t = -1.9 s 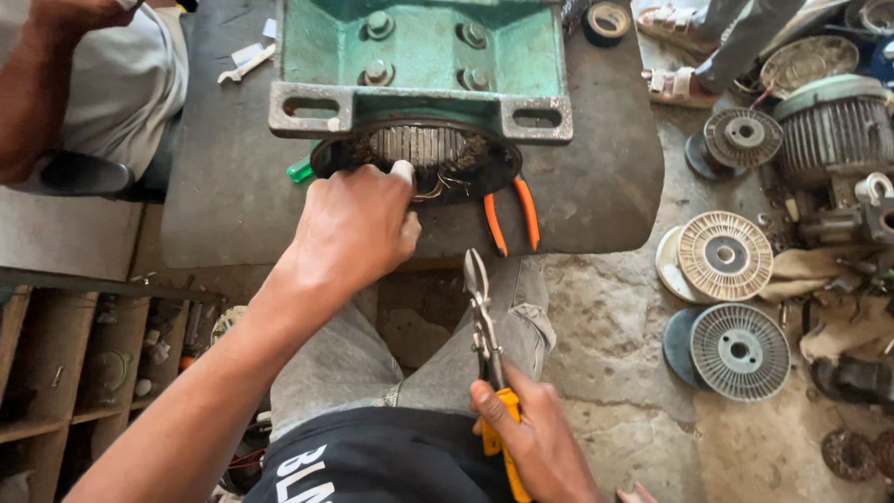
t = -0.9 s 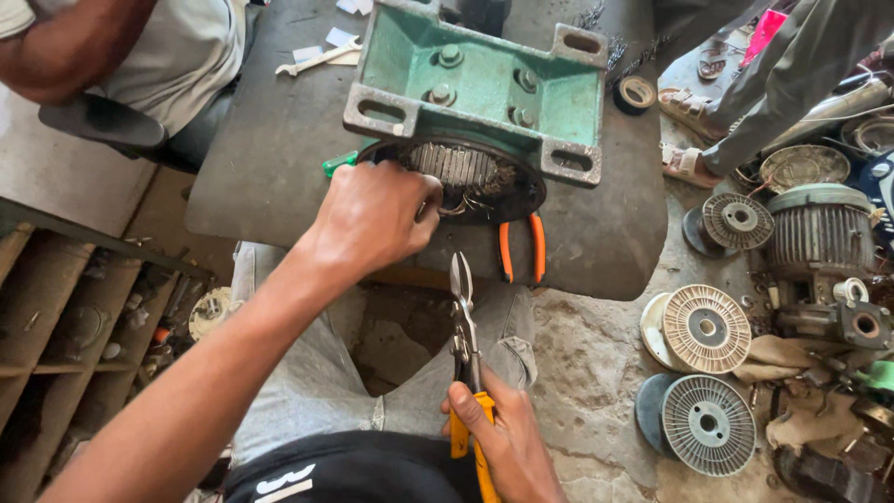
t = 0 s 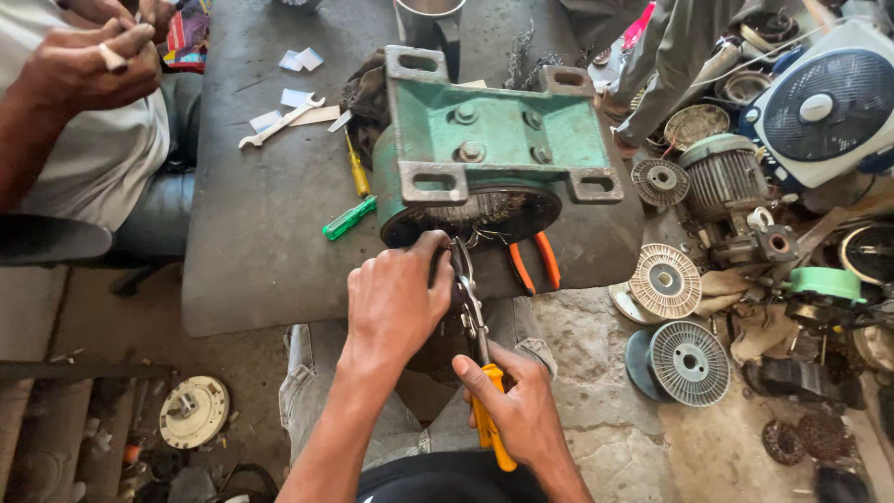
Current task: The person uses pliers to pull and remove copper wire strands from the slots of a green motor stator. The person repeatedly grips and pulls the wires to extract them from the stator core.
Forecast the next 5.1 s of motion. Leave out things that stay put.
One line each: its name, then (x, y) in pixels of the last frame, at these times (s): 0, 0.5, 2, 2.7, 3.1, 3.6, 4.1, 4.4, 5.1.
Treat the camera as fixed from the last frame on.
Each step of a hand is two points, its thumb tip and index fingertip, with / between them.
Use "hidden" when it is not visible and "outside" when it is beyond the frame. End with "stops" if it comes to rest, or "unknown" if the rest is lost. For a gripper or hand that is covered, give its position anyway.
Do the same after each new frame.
yellow-handled cutting pliers: (481, 352) (476, 352) (503, 377) (498, 355) (490, 359) (485, 344) (497, 381) (508, 331) (501, 344)
left hand: (447, 255)/(439, 241) (444, 254)/(440, 242) (447, 259)/(434, 241) (451, 263)/(434, 237) (454, 252)/(439, 237) (459, 254)/(449, 240) (444, 273)/(432, 254) (432, 279)/(423, 252) (446, 268)/(441, 237)
right hand: (459, 364)/(465, 379) (454, 364)/(458, 374) (486, 389)/(496, 396) (492, 377)/(482, 390) (479, 377)/(476, 396) (469, 361)/(466, 331) (480, 396)/(484, 412) (497, 349)/(489, 356) (489, 361)/(494, 384)

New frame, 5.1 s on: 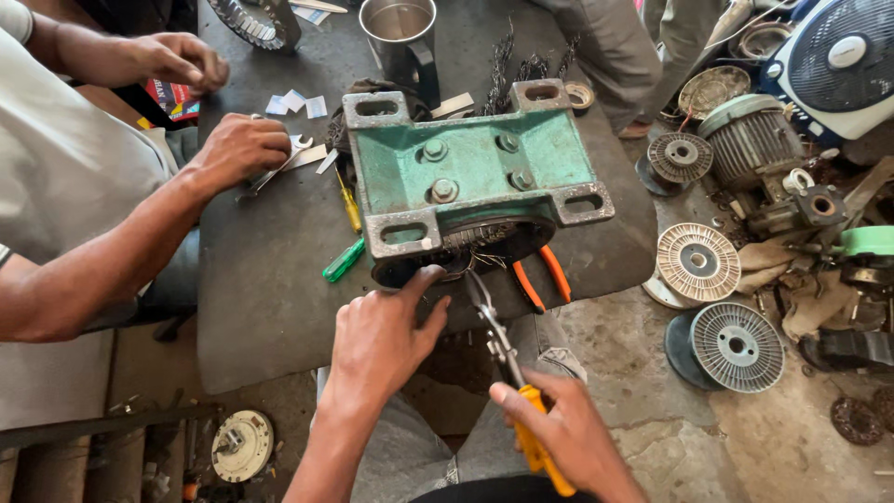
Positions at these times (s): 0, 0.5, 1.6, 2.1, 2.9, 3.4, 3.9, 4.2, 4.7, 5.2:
yellow-handled cutting pliers: (511, 372) (540, 349) (515, 377) (500, 382) (506, 383) (505, 387) (511, 388) (522, 379) (513, 373) (495, 372)
left hand: (444, 302)/(436, 269) (447, 306)/(437, 267) (454, 303)/(443, 266) (453, 306)/(441, 267) (456, 302)/(446, 277) (446, 291)/(445, 276) (446, 288)/(442, 277) (446, 279)/(443, 274) (444, 279)/(442, 276) (447, 295)/(438, 268)
right hand: (499, 393)/(509, 413) (513, 357)/(566, 403) (530, 356)/(532, 416) (482, 386)/(502, 425) (496, 396)/(500, 425) (495, 401)/(500, 431) (505, 404)/(507, 431) (515, 393)/(521, 423) (497, 395)/(501, 365) (476, 392)/(488, 352)

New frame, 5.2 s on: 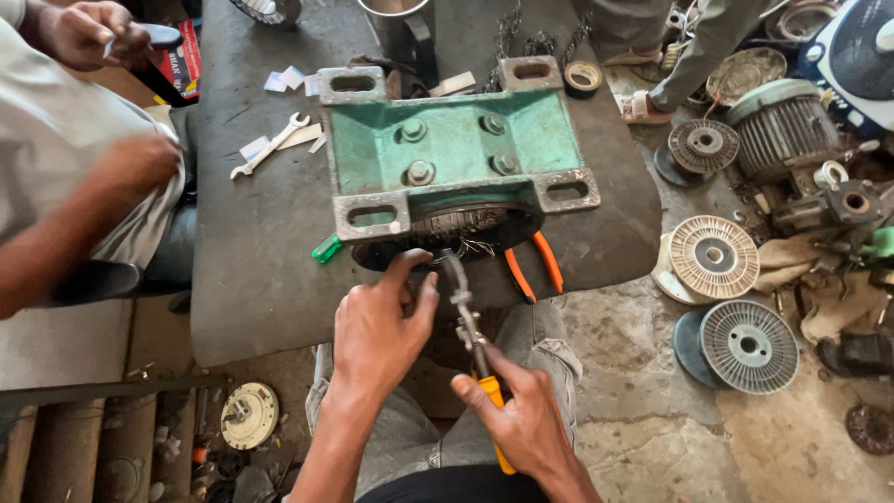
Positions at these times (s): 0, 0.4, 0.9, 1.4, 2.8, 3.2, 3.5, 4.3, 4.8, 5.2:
yellow-handled cutting pliers: (479, 359) (472, 360) (472, 359) (474, 360) (506, 393) (556, 356) (535, 428) (480, 358) (487, 363) (495, 365)
left hand: (431, 280)/(424, 252) (437, 287)/(428, 253) (430, 294)/(421, 254) (428, 303)/(422, 256) (415, 302)/(411, 270) (422, 294)/(418, 256) (443, 299)/(428, 251) (440, 307)/(417, 256) (436, 308)/(422, 257) (410, 306)/(408, 269)
right hand: (457, 378)/(475, 339) (448, 381)/(470, 332) (445, 385)/(457, 348) (450, 384)/(458, 377) (489, 420)/(508, 382) (523, 394)/(534, 341) (498, 459)/(522, 373) (463, 368)/(474, 390) (469, 372)/(482, 382) (479, 378)/(495, 394)

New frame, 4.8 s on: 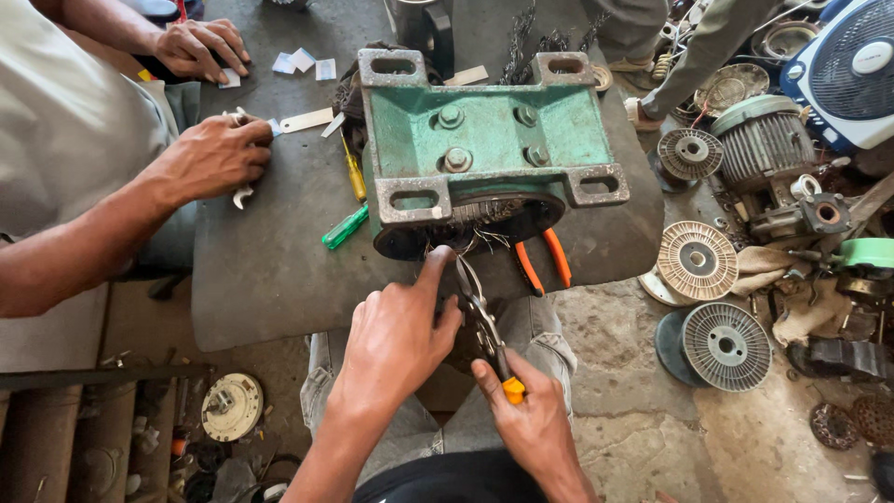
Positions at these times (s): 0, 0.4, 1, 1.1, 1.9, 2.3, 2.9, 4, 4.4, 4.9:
yellow-handled cutting pliers: (496, 356) (503, 358) (516, 366) (511, 357) (511, 344) (519, 338) (510, 336) (486, 341) (501, 355) (514, 321)
left hand: (452, 300)/(438, 249) (427, 298)/(425, 260) (441, 272)/(441, 244) (442, 267)/(444, 246) (444, 264)/(446, 246) (443, 269)/(445, 246) (445, 264)/(444, 245) (449, 278)/(442, 252) (444, 275)/(437, 256) (429, 287)/(424, 257)
right hand: (479, 365)/(490, 375) (488, 371)/(501, 387) (501, 373)/(506, 387) (499, 369)/(505, 382) (501, 348)/(504, 373) (508, 343)/(509, 363) (500, 350)/(510, 367) (473, 350)/(473, 352) (489, 371)/(488, 373) (508, 334)/(502, 344)

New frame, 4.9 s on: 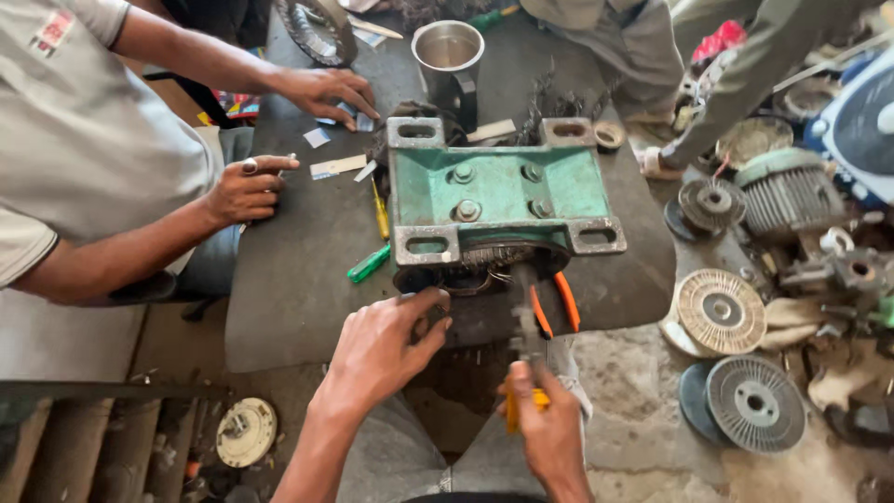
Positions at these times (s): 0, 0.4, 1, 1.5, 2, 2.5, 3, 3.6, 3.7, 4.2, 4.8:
yellow-handled cutting pliers: (527, 363) (541, 419) (513, 386) (501, 386) (521, 403) (556, 399) (529, 377) (544, 352) (544, 350) (540, 330) (551, 356)
left hand: (445, 325)/(443, 297) (459, 315)/(460, 284) (472, 319)/(463, 298) (473, 323)/(461, 291) (462, 325)/(449, 311) (459, 312)/(457, 282) (466, 311)/(461, 286) (465, 316)/(463, 285) (464, 315)/(464, 286) (464, 319)/(463, 293) (473, 322)/(457, 314)
right hand: (520, 376)/(514, 386) (531, 428)/(531, 420) (503, 396)/(507, 378) (490, 396)/(494, 396) (511, 413)/(520, 425) (542, 406)/(540, 415) (515, 384)/(529, 398) (523, 366)/(567, 382) (522, 368)/(572, 382) (525, 343)/(601, 371) (531, 369)/(558, 349)

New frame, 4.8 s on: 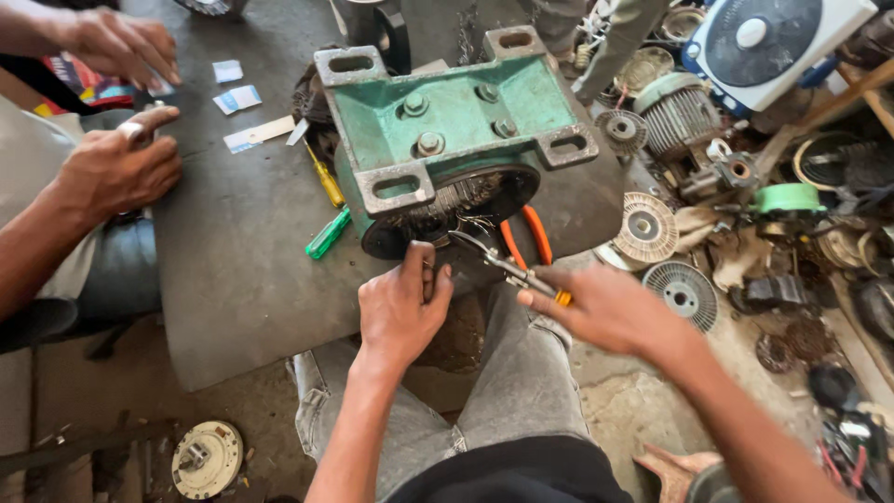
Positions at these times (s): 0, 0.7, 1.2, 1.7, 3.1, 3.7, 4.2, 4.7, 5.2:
yellow-handled cutting pliers: (531, 282) (482, 298) (484, 307) (523, 319) (477, 320) (498, 354) (524, 311) (487, 332) (466, 318)
green motor stator: (450, 137) (450, 137) (472, 134) (512, 111) (447, 136) stops
left hand: (447, 268)/(429, 263) (443, 268)/(426, 251) (455, 255)/(438, 231) (472, 238)/(448, 223) (436, 264)/(422, 245) (437, 265)/(418, 253) (431, 269)/(420, 255) (418, 259)/(416, 241) (418, 258)/(411, 239)
right hand: (517, 297)/(533, 276) (474, 314)/(493, 313) (478, 322)/(478, 317) (513, 329)/(519, 306) (471, 330)/(476, 321) (491, 363)/(500, 357) (520, 314)/(508, 321) (480, 339)/(482, 347) (459, 327)/(462, 336)

